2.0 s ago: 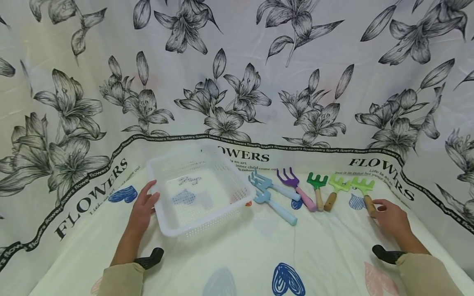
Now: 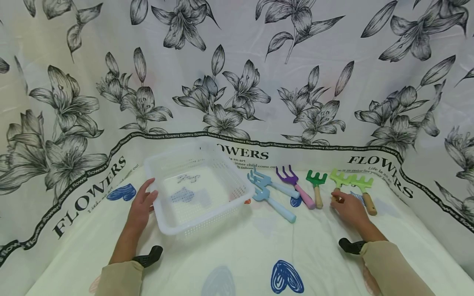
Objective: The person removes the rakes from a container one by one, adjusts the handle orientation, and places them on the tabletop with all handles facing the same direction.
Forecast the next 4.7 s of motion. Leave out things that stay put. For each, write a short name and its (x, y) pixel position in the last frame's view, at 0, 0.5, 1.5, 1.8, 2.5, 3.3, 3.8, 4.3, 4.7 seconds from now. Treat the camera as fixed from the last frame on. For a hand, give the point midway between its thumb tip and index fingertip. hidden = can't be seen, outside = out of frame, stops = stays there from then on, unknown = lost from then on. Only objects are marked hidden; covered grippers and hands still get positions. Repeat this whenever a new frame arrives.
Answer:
right hand: (329, 200) (335, 200) (339, 199) (341, 198) (314, 200) (313, 198) (315, 195) (317, 195) (304, 200)

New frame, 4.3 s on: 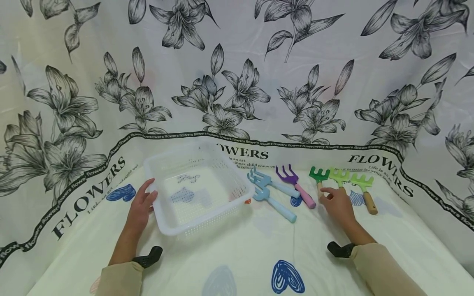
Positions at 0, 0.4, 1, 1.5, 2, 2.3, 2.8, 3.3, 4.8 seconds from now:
right hand: (318, 194) (304, 200) (302, 201) (299, 204) (297, 203) (296, 202) (296, 200) (297, 196) (286, 192)

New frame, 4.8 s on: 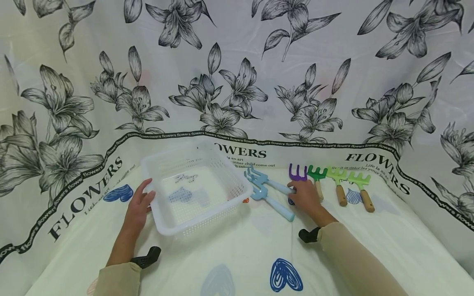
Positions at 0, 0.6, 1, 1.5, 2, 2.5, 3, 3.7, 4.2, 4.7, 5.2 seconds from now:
light blue toy rake: (270, 182) (284, 180) (285, 184) (280, 185) (277, 187) (276, 188) (279, 185) stops
right hand: (284, 191) (294, 190) (294, 197) (289, 200) (281, 206) (275, 207) (274, 203) (273, 200) (272, 201) (276, 204) (279, 220)

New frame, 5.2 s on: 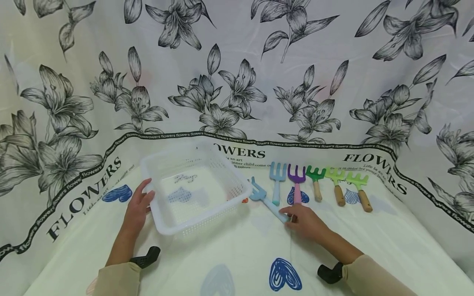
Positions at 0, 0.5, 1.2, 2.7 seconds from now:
light blue toy rake: (267, 201) (265, 202) (262, 193) (259, 183)
right hand: (278, 220) (270, 223) (256, 214) (248, 200)

